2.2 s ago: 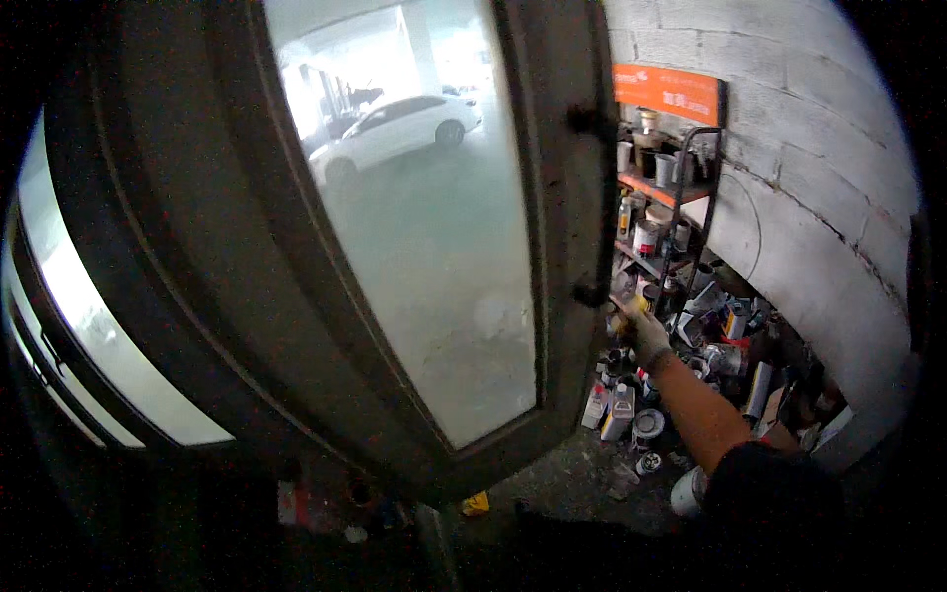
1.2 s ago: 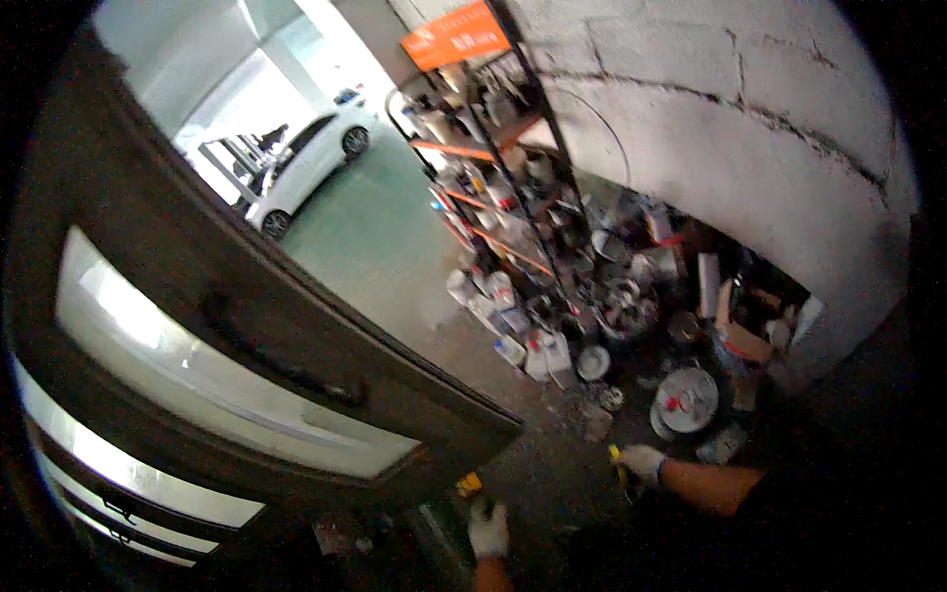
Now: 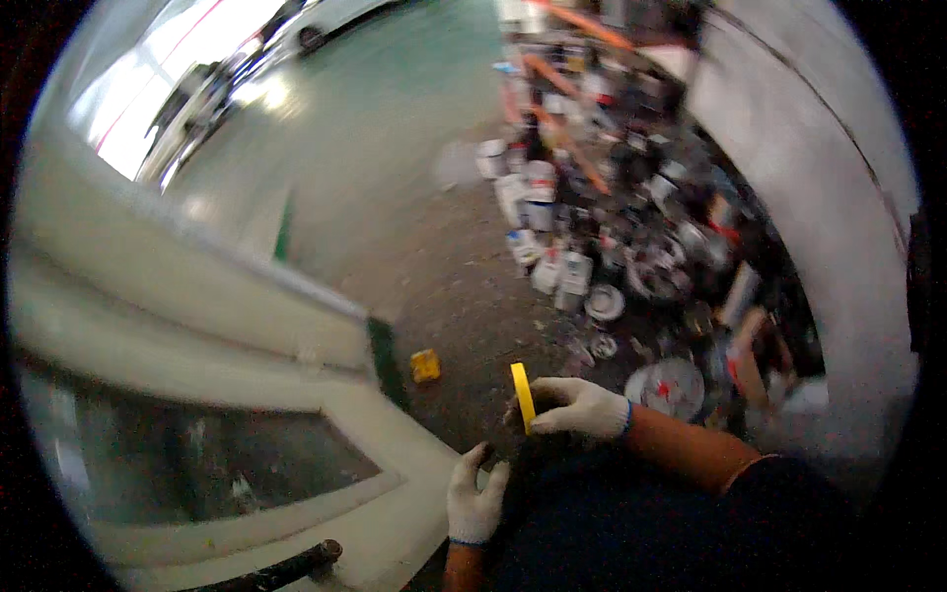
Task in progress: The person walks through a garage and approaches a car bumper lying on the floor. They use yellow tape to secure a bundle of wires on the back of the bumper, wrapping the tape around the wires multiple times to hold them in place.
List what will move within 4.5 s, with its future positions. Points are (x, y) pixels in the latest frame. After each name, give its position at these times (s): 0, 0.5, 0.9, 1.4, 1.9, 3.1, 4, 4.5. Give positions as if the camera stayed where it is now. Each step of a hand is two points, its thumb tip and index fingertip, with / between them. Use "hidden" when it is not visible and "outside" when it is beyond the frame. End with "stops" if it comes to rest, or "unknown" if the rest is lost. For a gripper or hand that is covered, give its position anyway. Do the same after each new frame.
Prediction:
yellow tape roll: (522, 398) (407, 396) (395, 311) hidden hidden hidden hidden outside
left hand: (505, 464)/(484, 446) (426, 427)/(413, 410) (388, 330)/(387, 319) (354, 218)/(359, 227) (349, 138)/(352, 142) (396, 30)/(399, 32) outside outside
right hand: (534, 425)/(513, 401) (409, 421)/(408, 405) (390, 321)/(401, 325) (360, 228)/(368, 229) (362, 151)/(369, 154) (403, 40)/(405, 46) (453, 0)/(453, 4) outside

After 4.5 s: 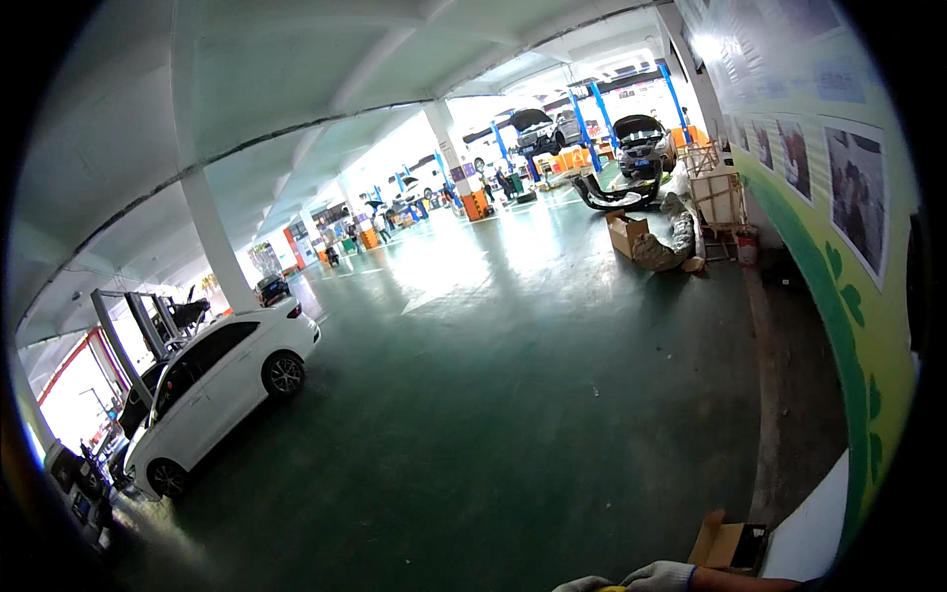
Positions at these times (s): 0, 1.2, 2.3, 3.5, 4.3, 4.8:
yellow tape roll: (613, 588) hidden (548, 288) (547, 234) (557, 220) (554, 209)
left hand: (609, 585)/(608, 581) (589, 367)/(584, 367) (547, 281)/(544, 282) (547, 231)/(545, 234) (557, 217)/(557, 219) (554, 208)/(553, 210)
right hand: (619, 584)/(614, 588) (593, 382)/(593, 388) (551, 287)/(553, 293) (549, 232)/(552, 237) (559, 219)/(561, 221) (555, 207)/(556, 210)

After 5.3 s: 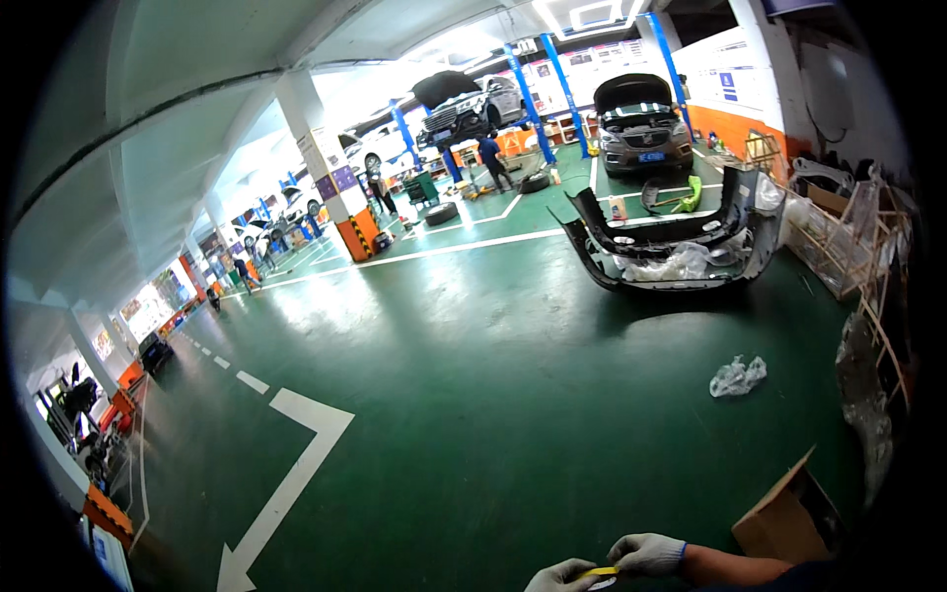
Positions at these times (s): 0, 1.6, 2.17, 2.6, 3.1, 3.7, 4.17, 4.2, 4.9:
yellow tape roll: (601, 574) (627, 383) (591, 267) (559, 285) (541, 273) (548, 238) (562, 226) (562, 226) (582, 216)
left hand: (591, 564)/(590, 559) (463, 359)/(465, 368) (494, 305)/(496, 312) (480, 267)/(478, 274) (494, 233)/(494, 236) (538, 207)/(535, 208) (569, 192)/(567, 195) (568, 192)/(566, 196) (624, 186)/(620, 186)
right hand: (614, 565)/(609, 560) (621, 383)/(629, 388) (590, 265)/(594, 270) (556, 283)/(557, 289) (535, 271)/(535, 275) (548, 235)/(548, 241) (564, 224)/(561, 228) (565, 224)/(562, 228) (585, 215)/(581, 217)

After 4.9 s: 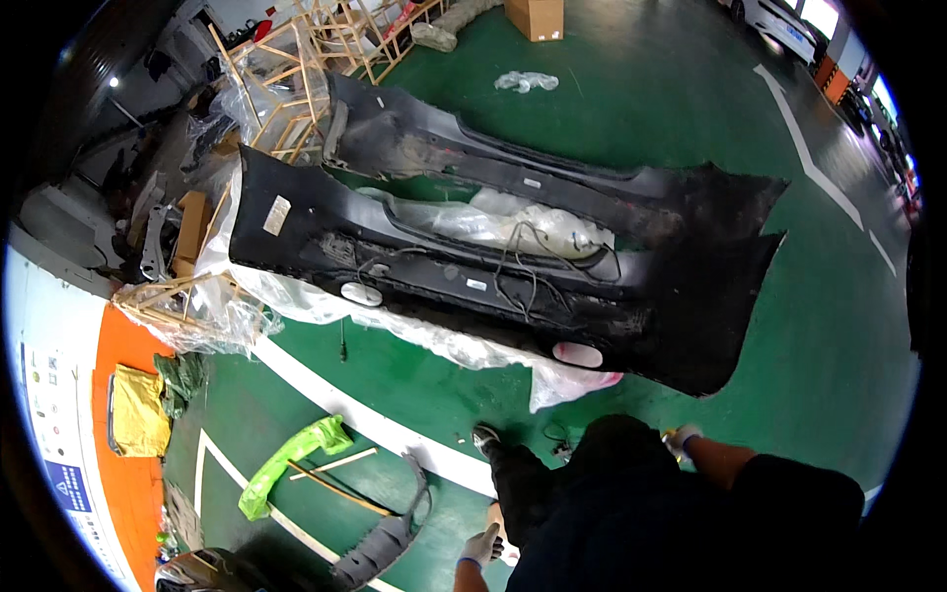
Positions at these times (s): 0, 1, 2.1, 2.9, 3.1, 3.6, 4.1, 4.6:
yellow tape roll: (673, 441) (514, 353) (460, 270) (561, 266) (558, 256) (495, 279) (489, 313) (483, 306)
wire harness with blue connector: (540, 274) (540, 274) (513, 246) (535, 288) (527, 285) (467, 269) (446, 278) (444, 276)
left hand: (496, 527)/(500, 542) (348, 433)/(345, 437) (468, 227)/(479, 238) (417, 291)/(423, 298) (417, 283)/(417, 283) (451, 269)/(469, 273) (440, 266)/(451, 263) (434, 265)/(448, 263)
right hand: (666, 442)/(672, 445) (519, 345)/(521, 350) (463, 266)/(460, 264) (565, 266)/(570, 269) (562, 255)/(564, 253) (497, 276)/(492, 267) (488, 308)/(486, 306) (486, 301)/(482, 298)

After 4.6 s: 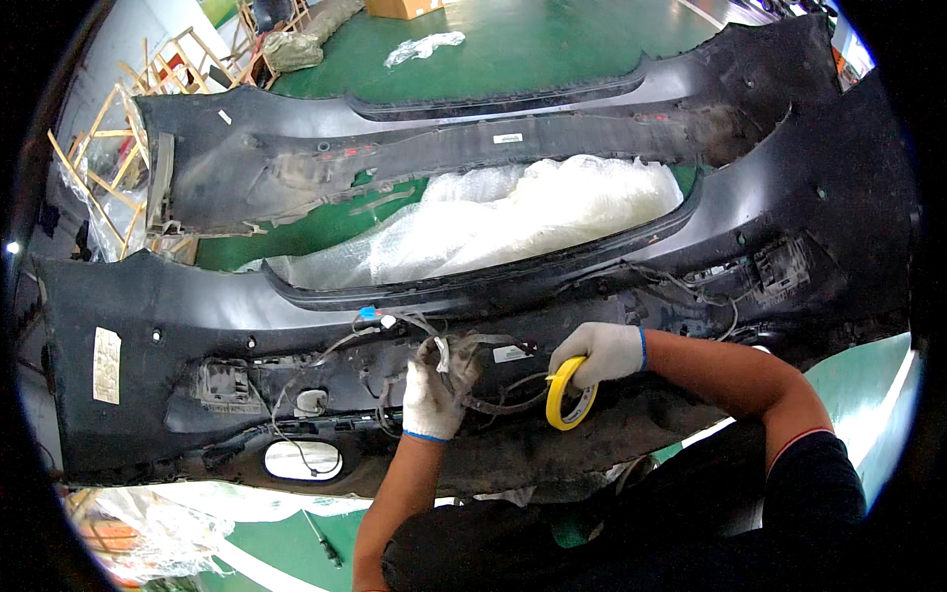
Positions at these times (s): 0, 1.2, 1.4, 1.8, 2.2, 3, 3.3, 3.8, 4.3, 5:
yellow tape roll: (570, 394) (473, 228) (475, 285) (465, 314) (472, 286) (516, 244) (449, 320) (462, 328) (459, 323) (465, 321)
wire harness with blue connector: (436, 363) (357, 306) (380, 259) (410, 276) (420, 253) (483, 248) (438, 259) (443, 295) (442, 282) (450, 272)
left hand: (411, 357)/(440, 335) (382, 310)/(376, 281) (340, 227)/(318, 182) (354, 227)/(402, 212) (350, 221)/(412, 212) (414, 270)/(426, 256) (434, 259)/(381, 222) (412, 272)/(375, 230) (410, 273)/(421, 254) (482, 315)/(477, 292)
right hand: (574, 381)/(554, 377) (470, 208)/(451, 212) (470, 252)/(440, 276) (456, 308)/(433, 332) (464, 286)/(441, 309) (511, 242)/(496, 261) (446, 315)/(427, 330) (437, 346)/(425, 348) (439, 325)/(418, 314) (466, 301)/(474, 297)

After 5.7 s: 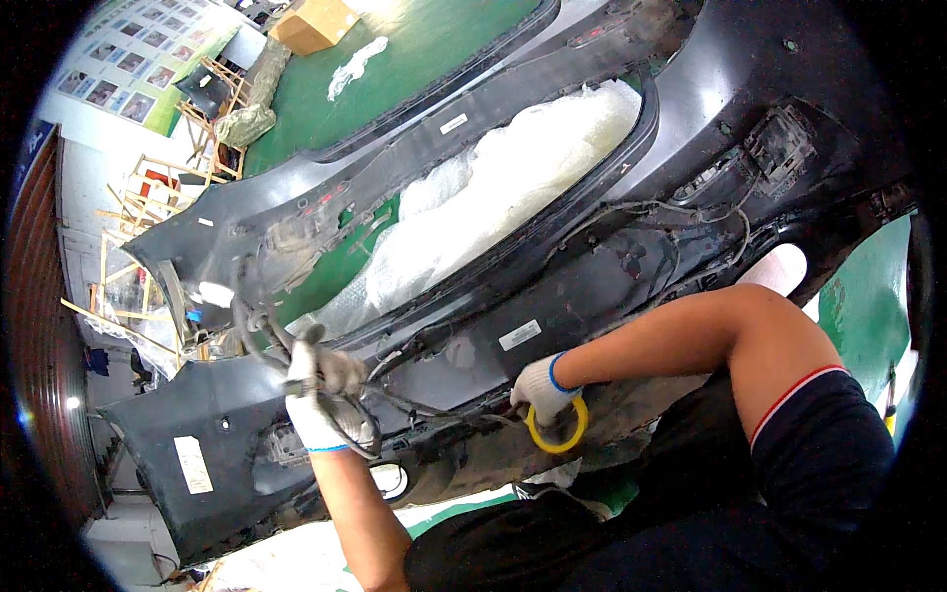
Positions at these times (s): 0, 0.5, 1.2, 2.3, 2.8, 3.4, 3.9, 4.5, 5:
yellow tape roll: (556, 422) (509, 327) (542, 284) (671, 155) (697, 173) (752, 203) (740, 224) (780, 211) (750, 190)
wire harness with blue connector: (311, 370) (471, 313) (499, 329) (541, 142) (631, 178) (647, 176) (629, 208) (706, 154) (710, 87)
left hand: (299, 342)/(326, 326) (485, 381)/(488, 360) (504, 373)/(503, 373) (587, 250)/(584, 234) (693, 189)/(689, 190) (698, 201)/(693, 210) (704, 249)/(687, 247) (721, 203)/(714, 200) (719, 151)/(701, 142)
right hand: (549, 425)/(528, 415) (495, 303)/(492, 295) (533, 262)/(505, 241) (659, 127)/(647, 117) (688, 154)/(682, 148) (742, 189)/(745, 202) (738, 213)/(728, 197) (780, 195)/(774, 184) (749, 169)/(747, 176)

